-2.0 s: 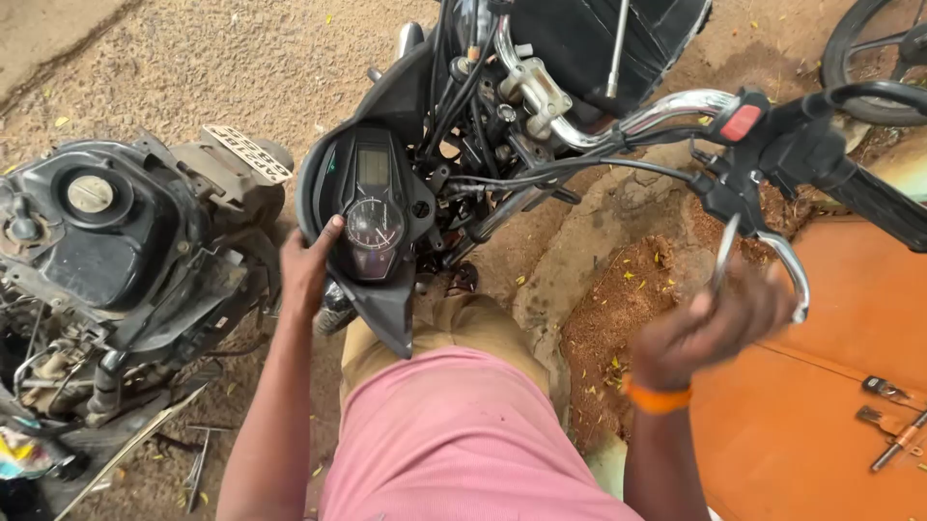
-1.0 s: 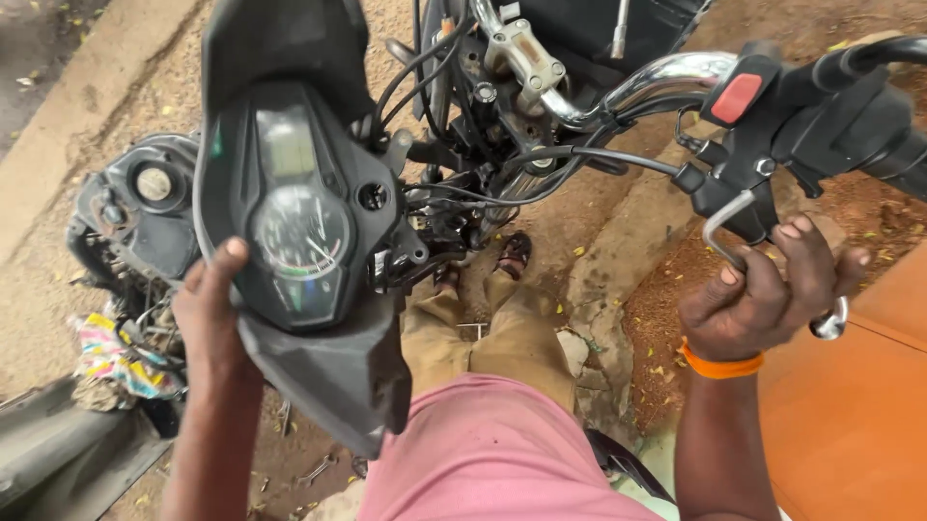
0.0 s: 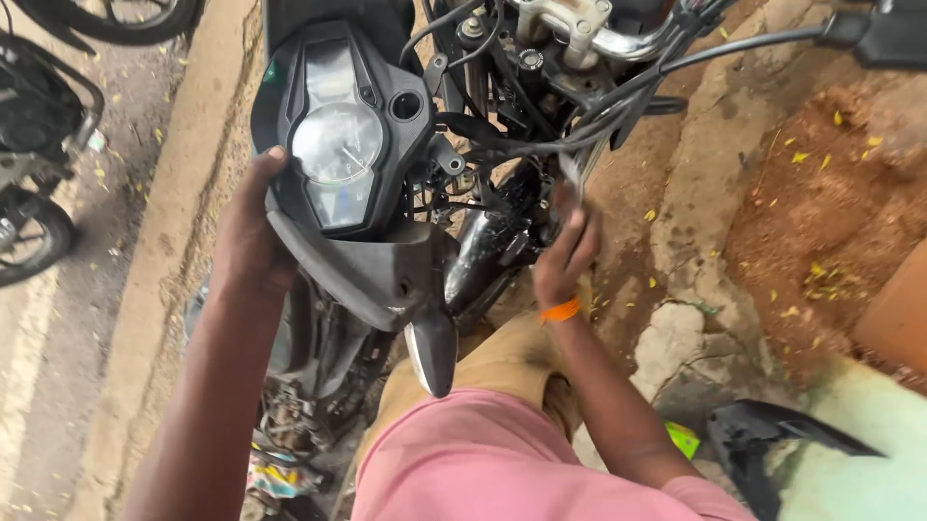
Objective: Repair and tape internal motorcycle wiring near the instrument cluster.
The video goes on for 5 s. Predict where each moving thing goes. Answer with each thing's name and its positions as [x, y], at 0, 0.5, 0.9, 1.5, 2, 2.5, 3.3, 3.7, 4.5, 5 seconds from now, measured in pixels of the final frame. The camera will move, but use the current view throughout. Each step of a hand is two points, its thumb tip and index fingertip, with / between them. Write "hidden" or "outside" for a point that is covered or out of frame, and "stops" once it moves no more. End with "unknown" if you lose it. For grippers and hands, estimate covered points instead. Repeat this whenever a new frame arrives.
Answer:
black headlight cowl with instrument cluster: [345, 159] [333, 149] [402, 191] [475, 217] [425, 231] [380, 207] [417, 138] [394, 56] [334, 31] [391, 71]
L-shaped metal hex key: [572, 177] [585, 202] [593, 218] [602, 237] [577, 260] [539, 260] [489, 259] [608, 211] [600, 170] [590, 204]
left hand: [274, 156]/[300, 163] [269, 140]/[292, 146] [339, 197]/[360, 203] [426, 240]/[442, 237] [364, 246]/[398, 235] [304, 206]/[361, 244] [359, 151]/[327, 129] [379, 43]/[345, 46] [313, 30]/outside [460, 112]/[429, 62]
right hand: [580, 210]/[566, 199] [437, 273]/[442, 273] [486, 305]/[490, 294] [618, 245]/[610, 250] [588, 245]/[571, 249] [525, 262]/[516, 268] [497, 263]/[485, 270] [620, 235]/[615, 228] [593, 196]/[592, 188] [591, 215]/[574, 204]

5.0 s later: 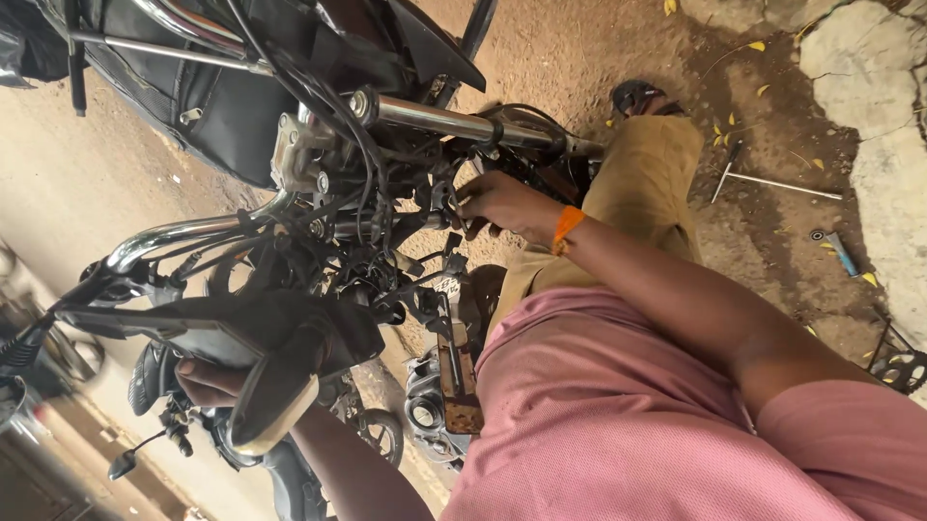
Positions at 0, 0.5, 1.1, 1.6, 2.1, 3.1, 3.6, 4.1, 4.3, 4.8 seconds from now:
black headlight cowl with instrument cluster: [239, 330] [246, 347] [250, 355] [254, 346] [249, 349] [233, 335] stops
L-shaped metal hex key: [455, 203] [427, 195] [420, 198] [421, 191] [421, 193] [427, 207] [423, 197] [437, 190] [452, 185] [459, 176]
left hand: [256, 330]/[183, 368] [242, 335]/[185, 375] [197, 384]/[191, 381] [266, 340]/[206, 382] [399, 351]/[362, 361] [405, 204]/[419, 202] [413, 195]/[433, 205] [438, 172]/[444, 173] [449, 164]/[454, 159] [460, 157]/[467, 153]
right hand: [459, 213]/[451, 212] [433, 209]/[433, 217] [426, 203]/[422, 209] [423, 192]/[420, 204] [428, 205]/[423, 210] [426, 189]/[418, 198] [425, 189]/[418, 197] [421, 213]/[418, 197] [431, 212]/[424, 183] [444, 212]/[408, 121]

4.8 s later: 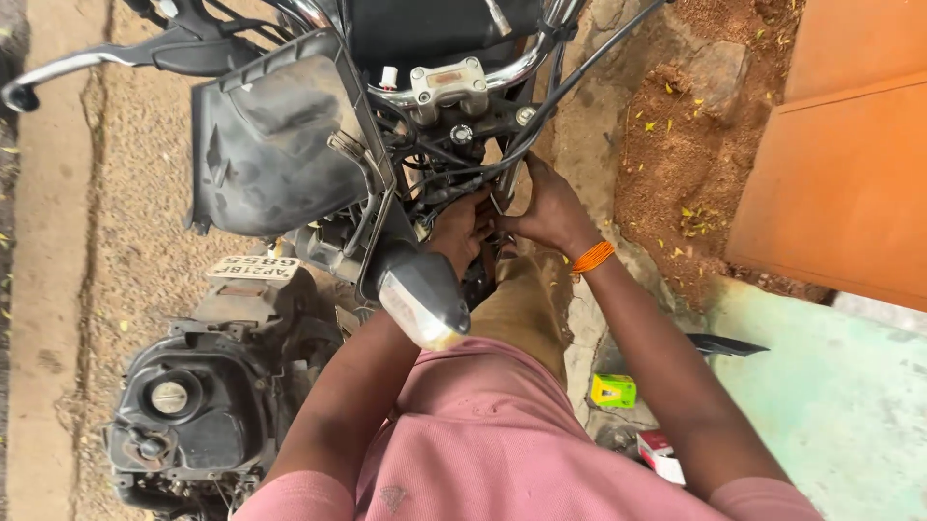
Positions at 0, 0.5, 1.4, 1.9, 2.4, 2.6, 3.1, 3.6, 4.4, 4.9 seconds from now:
L-shaped metal hex key: [497, 204] [499, 198] hidden hidden hidden [505, 192] [481, 201] [470, 201] [464, 201] [472, 193]
left hand: [484, 188]/[492, 191] [489, 187]/[499, 197] [487, 195]/[494, 195] [496, 199]/[498, 196] [496, 181]/[501, 186] [493, 181]/[499, 188] [474, 178]/[483, 188] [461, 175]/[465, 179] [468, 181]/[471, 183] [466, 183]/[474, 186]
right hand: [499, 224]/[527, 146] [502, 214]/[509, 145] [530, 154]/[522, 142] [545, 141]/[523, 167] [532, 137]/[529, 130] [534, 166]/[530, 159] [503, 194]/[494, 200] [487, 223]/[491, 214] [466, 218]/[465, 206] [475, 216]/[466, 203]

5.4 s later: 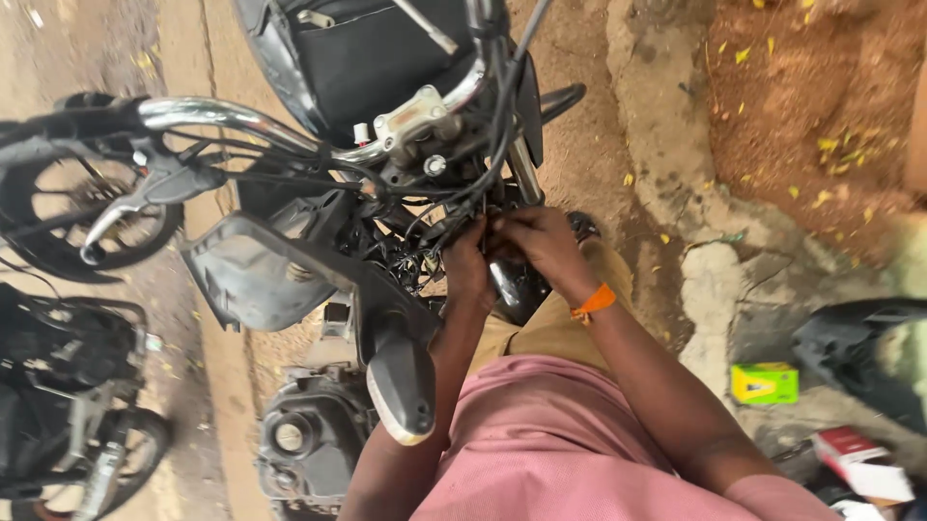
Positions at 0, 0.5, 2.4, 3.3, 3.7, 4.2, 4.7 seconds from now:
T-handle socket wrench with black grip: [420, 22] [420, 22] hidden [564, 329] [569, 357] [536, 363] [522, 362]
left hand: [478, 217]/[487, 215] [487, 220]/[485, 222] [513, 198]/[522, 210] [502, 198]/[526, 213] [502, 184]/[530, 201] [507, 181]/[529, 203] [504, 189]/[528, 213]
right hand: [498, 228]/[487, 230] [490, 207]/[494, 194] [456, 2]/outside [566, 396]/[580, 405] [585, 420]/[581, 413] [555, 457]/[563, 430] [532, 454]/[541, 423]

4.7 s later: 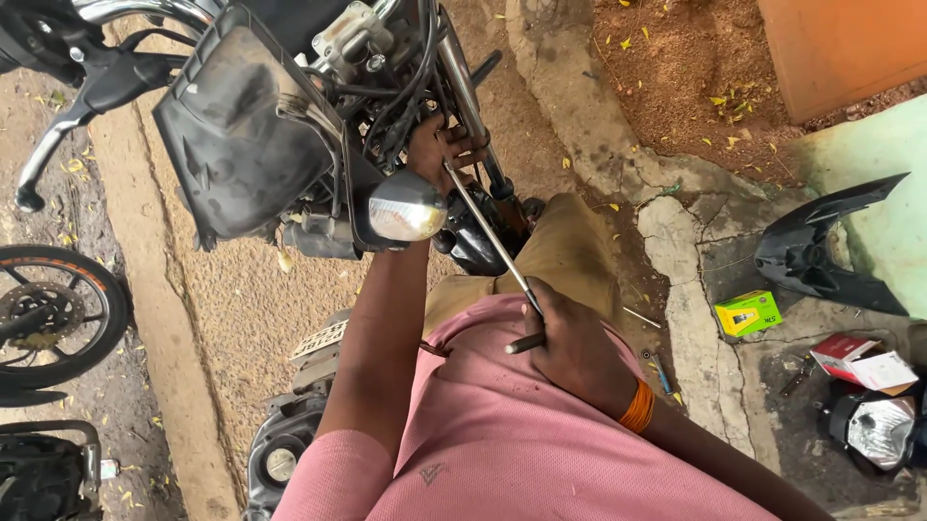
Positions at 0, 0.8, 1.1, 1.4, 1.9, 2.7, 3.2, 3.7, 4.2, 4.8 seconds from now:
black headlight cowl with instrument cluster: [258, 145] [258, 145] [258, 145] [258, 145] [258, 145] [258, 145] [258, 145] [258, 145] [258, 145] [317, 241]
T-handle socket wrench with black grip: [495, 243] [502, 218] [499, 203] [504, 207] [504, 204] [522, 215] [555, 196] [540, 172] [603, 233] [503, 290]
left hand: [441, 113]/[469, 132] [439, 113]/[449, 136] [440, 111]/[454, 133] [436, 116]/[451, 137] [436, 116]/[449, 132] [471, 126]/[462, 142] [470, 124]/[463, 143] [457, 118]/[472, 127] [481, 135]/[489, 144] [507, 114]/[521, 126]
right hand: [525, 309]/[526, 280] [539, 269]/[542, 255] [545, 253]/[545, 236] [551, 261]/[547, 234] [551, 263]/[551, 239] [578, 255]/[573, 236] [618, 212]/[613, 194] [616, 225]/[607, 195] [638, 170]/[685, 184] [529, 253]/[482, 189]

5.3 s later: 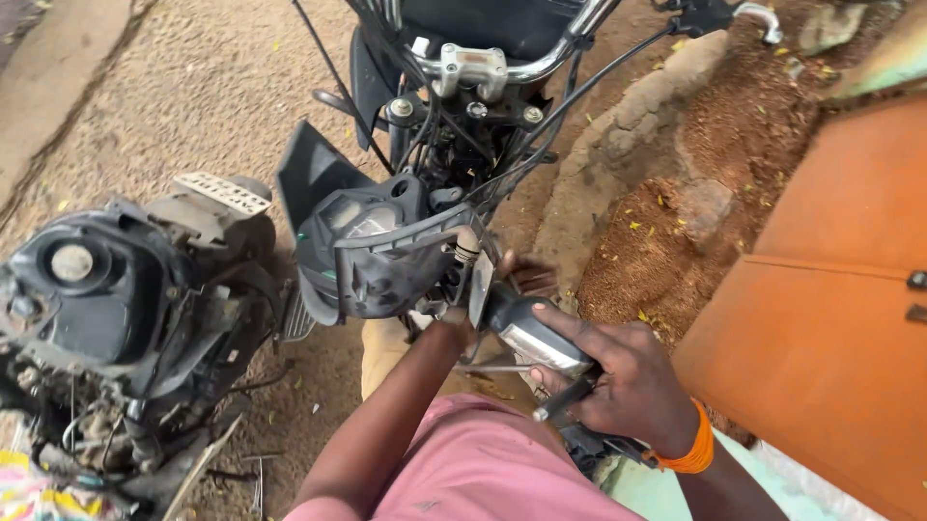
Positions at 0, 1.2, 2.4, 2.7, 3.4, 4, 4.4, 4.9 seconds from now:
black headlight cowl with instrument cluster: [377, 239] [575, 260] [619, 140] [602, 148] [597, 161] stops
L-shaped metal hex key: hidden hidden [593, 207] [552, 221] [449, 238] [446, 252] [483, 245] hidden
T-handle socket wrench with black grip: [495, 368] hidden [679, 111] [714, 245] [586, 359] [607, 425] [630, 433] [455, 307]
chrome motorcycle handlebar and fork assembly: [472, 65] [493, 86] [500, 83] [495, 88] [501, 74] stops
left hand: [523, 268]/[541, 276] [401, 281]/[421, 268] [600, 217]/[600, 198] [543, 237]/[543, 209] [445, 244]/[455, 250] [449, 254]/[460, 250] [482, 271]/[500, 264] [479, 235]/[488, 233]
right hand: [536, 377]/[539, 305] [732, 195]/[720, 170] [671, 102]/[670, 102] [753, 235]/[749, 250] outside/[562, 440] [711, 502]/[683, 478] [646, 400]/[626, 398] [470, 259]/[456, 262]

